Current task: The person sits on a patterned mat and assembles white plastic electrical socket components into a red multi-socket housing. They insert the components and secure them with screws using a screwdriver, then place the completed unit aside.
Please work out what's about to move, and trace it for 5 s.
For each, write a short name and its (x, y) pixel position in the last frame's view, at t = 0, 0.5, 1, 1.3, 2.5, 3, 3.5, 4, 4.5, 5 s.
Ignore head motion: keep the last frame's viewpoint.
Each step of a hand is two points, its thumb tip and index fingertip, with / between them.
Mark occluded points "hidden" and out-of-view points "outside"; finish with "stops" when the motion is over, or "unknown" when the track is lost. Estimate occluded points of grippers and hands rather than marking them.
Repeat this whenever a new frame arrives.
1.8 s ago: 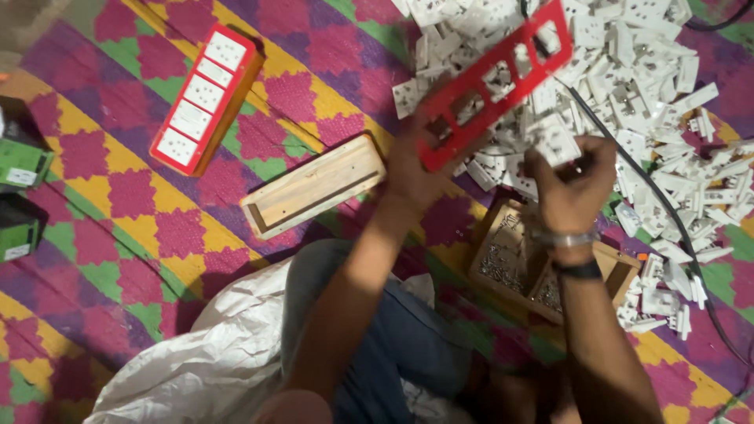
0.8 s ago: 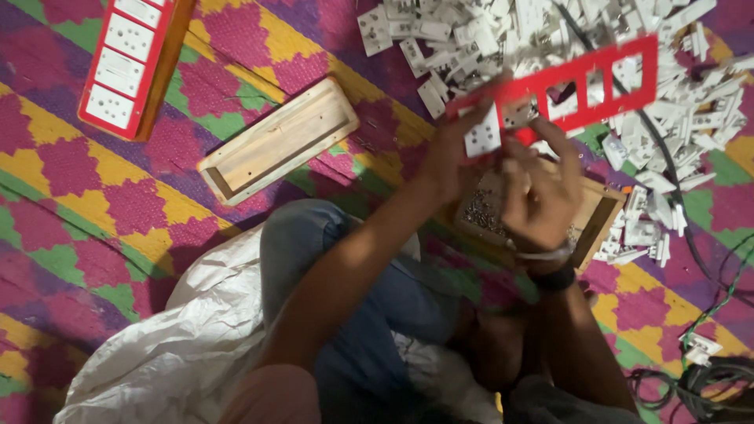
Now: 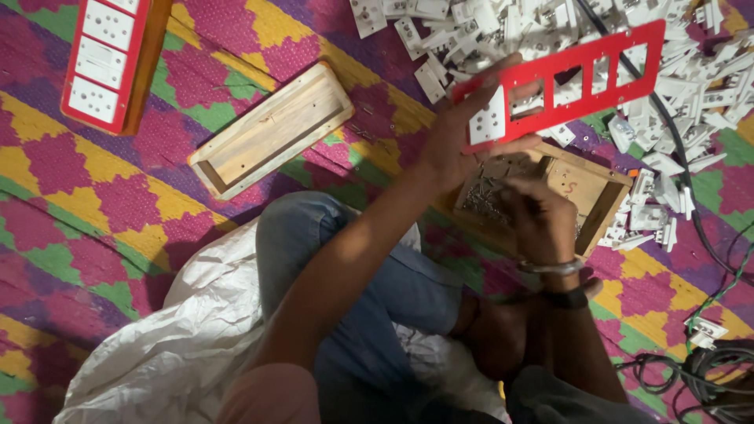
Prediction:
red faceplate with cutouts: (558, 86) (571, 101) (576, 102) (578, 97) (551, 74) (547, 81) (570, 106) (583, 121) (584, 123) (633, 133)
white five-pin socket: (487, 117) (500, 130) (506, 134) (505, 131) (490, 108) (488, 110) (503, 127) (505, 143) (504, 134) (558, 143)
left hand: (491, 84)/(519, 59) (506, 98)/(531, 79) (511, 107)/(536, 85) (515, 106)/(536, 89) (487, 73)/(511, 51) (492, 79)/(512, 57) (495, 87)/(534, 78) (515, 106)/(551, 96) (492, 95)/(530, 91) (540, 159)/(572, 145)
right hand: (508, 193)/(506, 183) (512, 163)/(508, 153) (515, 157)/(520, 153) (511, 158)/(512, 156) (497, 187)/(498, 175) (526, 179)/(514, 172) (534, 160)/(532, 149) (523, 127)/(526, 123) (575, 143)/(566, 151) (626, 137)/(611, 138)

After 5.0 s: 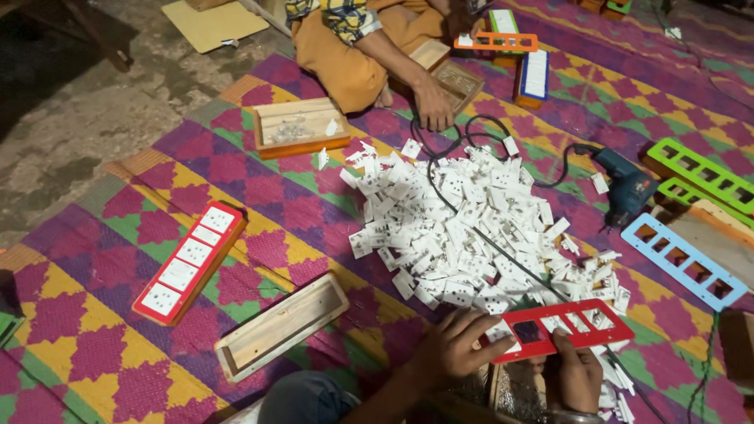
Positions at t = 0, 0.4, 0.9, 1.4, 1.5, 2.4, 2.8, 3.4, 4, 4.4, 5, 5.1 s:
red faceplate with cutouts: (556, 330) (553, 336) (558, 338) (497, 267) (491, 271) (522, 301) (521, 302) (523, 302) (506, 288) (510, 289) (514, 298) (514, 300)
white five-pin socket: (501, 337) (502, 342) (503, 348) (455, 303) (453, 302) (478, 332) (482, 335) (481, 336) (470, 326) (475, 325) (480, 331) (482, 331)
left hand: (493, 350)/(510, 338) (490, 358)/(510, 346) (490, 359)/(504, 346) (453, 325)/(448, 300) (449, 319)/(444, 296) (472, 345)/(467, 319) (477, 348)/(473, 325) (478, 350)/(474, 332) (469, 340)/(461, 319) (470, 339)/(461, 320) (477, 345)/(472, 324) (478, 345)/(471, 323)
right hand: (559, 334)/(549, 335) (561, 336)/(551, 339) (566, 331)/(554, 338) (549, 363)/(550, 356) (525, 406)/(527, 383) (497, 351)/(493, 349) (495, 352)/(491, 351) (495, 350)/(500, 348) (472, 372)/(482, 345) (469, 375)/(487, 342) (517, 415)/(519, 411) (517, 413)/(521, 410)

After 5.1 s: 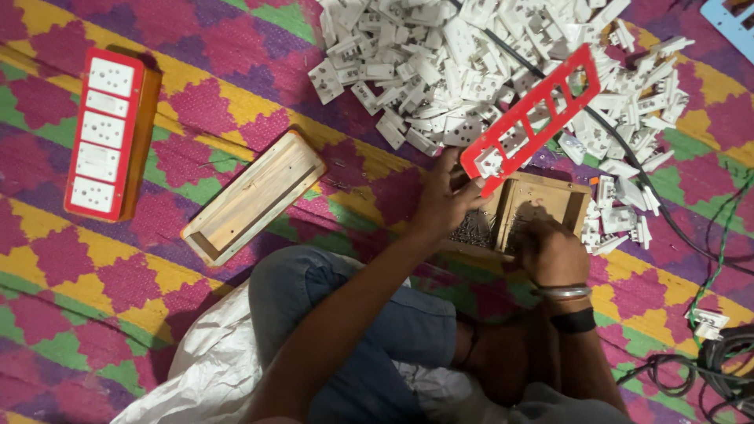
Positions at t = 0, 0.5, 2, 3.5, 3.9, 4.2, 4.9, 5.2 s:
red faceplate with cutouts: (531, 119) (565, 145) (571, 145) (554, 143) (554, 141) (550, 140) (553, 140) (530, 143)
white five-pin socket: (489, 161) (505, 188) (506, 194) hidden (495, 178) hidden hidden hidden
left hand: (483, 179)/(476, 154) (498, 202)/(496, 170) (505, 204)/(505, 174) (490, 183)/(495, 165) (489, 185)/(498, 161) (485, 185)/(497, 159) (486, 182)/(502, 148) (480, 181)/(490, 157)
right hand: (522, 236)/(526, 233) (520, 177)/(524, 173) (528, 176)/(546, 181) (505, 166)/(509, 166) (505, 160)/(512, 165) (501, 171)/(508, 165) (507, 163)/(515, 158) (500, 169)/(505, 166)

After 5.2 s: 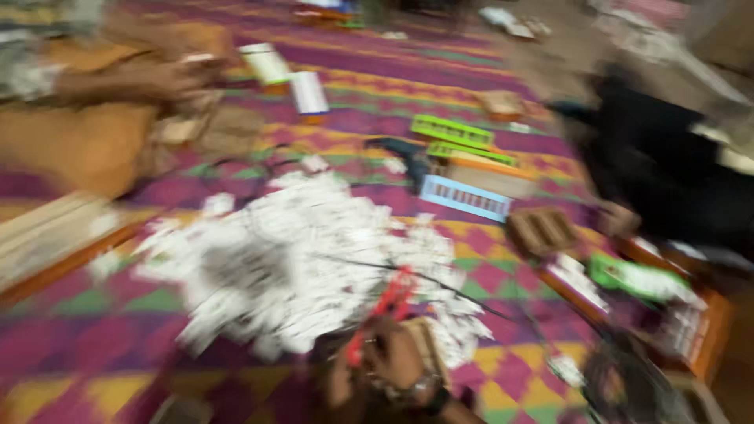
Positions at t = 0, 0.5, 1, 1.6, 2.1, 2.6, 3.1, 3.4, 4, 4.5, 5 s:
white five-pin socket: hidden (352, 351) (351, 355) hidden hidden (368, 347) (370, 349) (368, 352) stops
right hand: (365, 343)/(368, 338) (362, 338)/(369, 335) (359, 343)/(366, 342) (358, 344)/(362, 342) (358, 346)/(363, 343) (387, 340)/(386, 337) (391, 341)/(389, 334) (385, 345)/(383, 337) (384, 343)/(382, 336) (381, 337)/(384, 335) (380, 342)/(382, 341)

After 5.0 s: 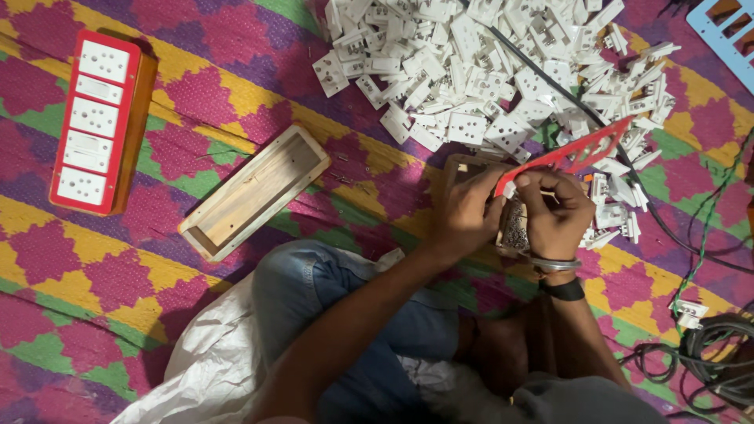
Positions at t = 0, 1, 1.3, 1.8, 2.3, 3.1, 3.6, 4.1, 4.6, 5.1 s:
red faceplate with cutouts: (564, 154) (567, 148) (558, 149) (555, 144) (558, 145) (559, 150) (553, 147) (561, 142) (591, 145) (589, 139)
white five-pin socket: (508, 188) (508, 184) (508, 185) (507, 187) (506, 189) (506, 191) (505, 188) (517, 189) (531, 190) (530, 182)
left hand: (504, 195)/(513, 168) (498, 194)/(506, 167) (499, 193)/(507, 167) (497, 190)/(502, 168) (501, 193)/(506, 167) (499, 196)/(507, 168) (500, 195)/(506, 167) (497, 191)/(504, 170) (514, 203)/(529, 170) (520, 191)/(525, 166)
right hand: (524, 178)/(527, 178) (536, 172)/(536, 175) (525, 183)/(526, 179) (519, 184)/(520, 183) (525, 178)/(530, 177) (523, 184)/(527, 178) (524, 176)/(528, 177) (520, 178)/(523, 179) (534, 189)/(544, 186) (530, 243)/(535, 225)

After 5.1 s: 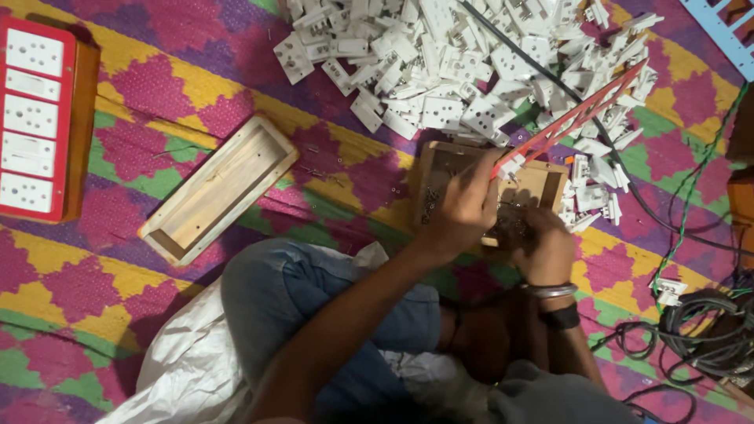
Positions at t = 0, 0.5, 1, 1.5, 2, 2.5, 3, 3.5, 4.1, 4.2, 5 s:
red faceplate with cutouts: (569, 119) (555, 119) (564, 132) (563, 141) (561, 139) (561, 142) (554, 143) (456, 61) (457, 78) (464, 86) (506, 130)
white five-pin socket: (510, 166) (504, 167) (506, 179) (510, 184) (511, 184) (510, 187) hidden hidden hidden hidden hidden
white rectangular switch: hidden hidden hidden hidden hidden hidden hidden hidden (537, 111) (538, 123) (476, 143)
left hand: (500, 176)/(504, 150) (492, 178)/(498, 149) (498, 188)/(506, 161) (501, 192)/(507, 162) (502, 195)/(509, 170) (501, 194)/(510, 165) (481, 201)/(472, 123) (419, 130)/(381, 63) (418, 138)/(394, 72) (419, 141)/(402, 74) (446, 177)/(453, 107)
right hand: (513, 228)/(517, 209) (509, 217)/(508, 210) (524, 174)/(526, 165) (533, 170)/(538, 166) (537, 168)/(547, 171) (540, 169)/(553, 169) (525, 169)/(514, 167) (509, 108)/(515, 88) (518, 122)/(552, 116) (519, 132)/(557, 133) (480, 152)/(487, 125)

